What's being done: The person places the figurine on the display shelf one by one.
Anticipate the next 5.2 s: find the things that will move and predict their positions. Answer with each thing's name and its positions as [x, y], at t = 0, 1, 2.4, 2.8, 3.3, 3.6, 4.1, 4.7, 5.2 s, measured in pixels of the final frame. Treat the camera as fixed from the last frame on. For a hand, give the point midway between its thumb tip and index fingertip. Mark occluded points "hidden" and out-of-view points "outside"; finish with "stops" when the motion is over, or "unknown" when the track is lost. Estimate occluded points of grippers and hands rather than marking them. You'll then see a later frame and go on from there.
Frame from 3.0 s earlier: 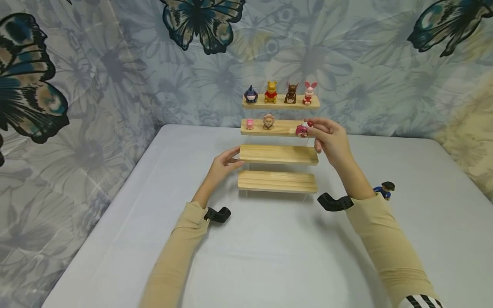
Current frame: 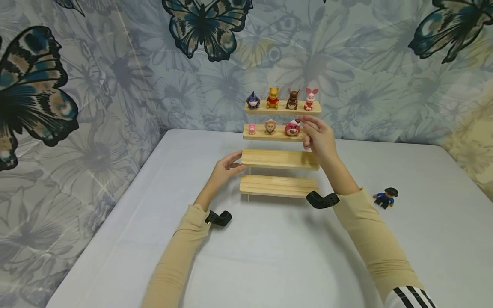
right hand: [312, 119] [331, 125] [406, 162] [412, 171] [403, 187] [400, 192] [396, 193] stops

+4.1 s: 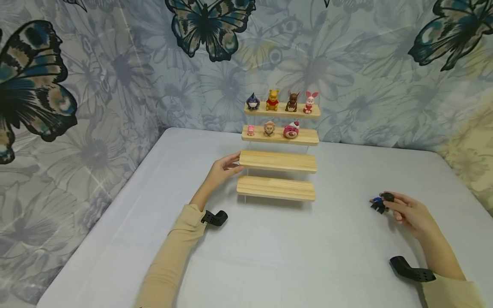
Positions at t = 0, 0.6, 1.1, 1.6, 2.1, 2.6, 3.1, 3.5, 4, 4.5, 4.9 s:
blue figurine with black cap: [381, 203] [381, 203] [380, 203] [379, 194] [367, 173] [354, 170] [348, 157] [344, 152] [336, 145] [332, 145] [328, 141]
right hand: [393, 198] [393, 198] [391, 198] [391, 189] [380, 168] [366, 163] [362, 152] [358, 146] [352, 138] [346, 137] [340, 134]

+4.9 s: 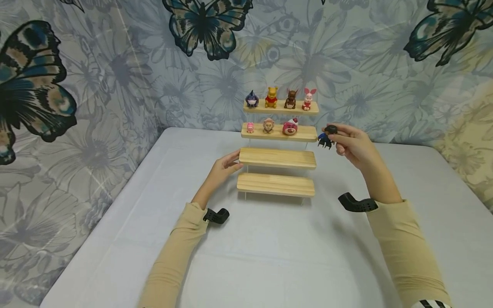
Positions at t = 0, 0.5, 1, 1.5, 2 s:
blue figurine with black cap: [327, 137] [324, 128] [319, 126] [315, 126] hidden
right hand: [338, 130] [337, 120] [332, 117] [327, 118] unknown

